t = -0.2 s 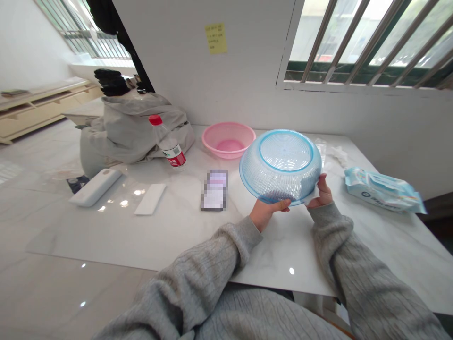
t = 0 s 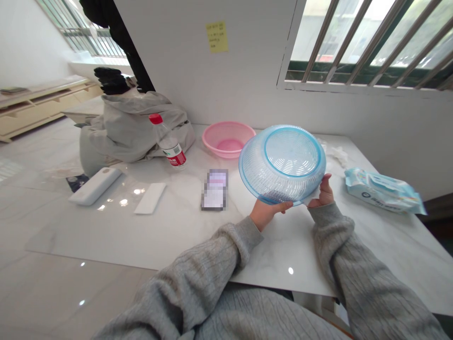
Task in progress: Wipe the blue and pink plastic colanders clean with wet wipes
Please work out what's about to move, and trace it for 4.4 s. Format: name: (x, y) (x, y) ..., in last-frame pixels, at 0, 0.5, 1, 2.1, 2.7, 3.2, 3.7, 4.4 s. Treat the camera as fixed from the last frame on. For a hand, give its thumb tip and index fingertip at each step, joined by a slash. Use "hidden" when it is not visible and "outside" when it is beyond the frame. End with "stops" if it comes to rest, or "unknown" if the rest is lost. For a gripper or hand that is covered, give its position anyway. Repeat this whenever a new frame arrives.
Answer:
white wet wipe: (311, 196) (312, 191) (312, 191) (319, 195) (306, 187) (304, 189) (304, 189) (289, 187)
left hand: (297, 204)/(287, 206) (292, 200)/(285, 199) (292, 200)/(283, 203) (294, 205)/(283, 205) (303, 214)/(298, 201) (294, 199)/(289, 193) (292, 198)/(287, 199) (279, 186)/(282, 181)
right hand: (327, 172)/(303, 169) (324, 169)/(308, 165) (315, 173)/(308, 170) (325, 173)/(307, 169) (315, 173)/(298, 170) (314, 176)/(298, 174) (321, 172)/(303, 171) (304, 180)/(295, 174)

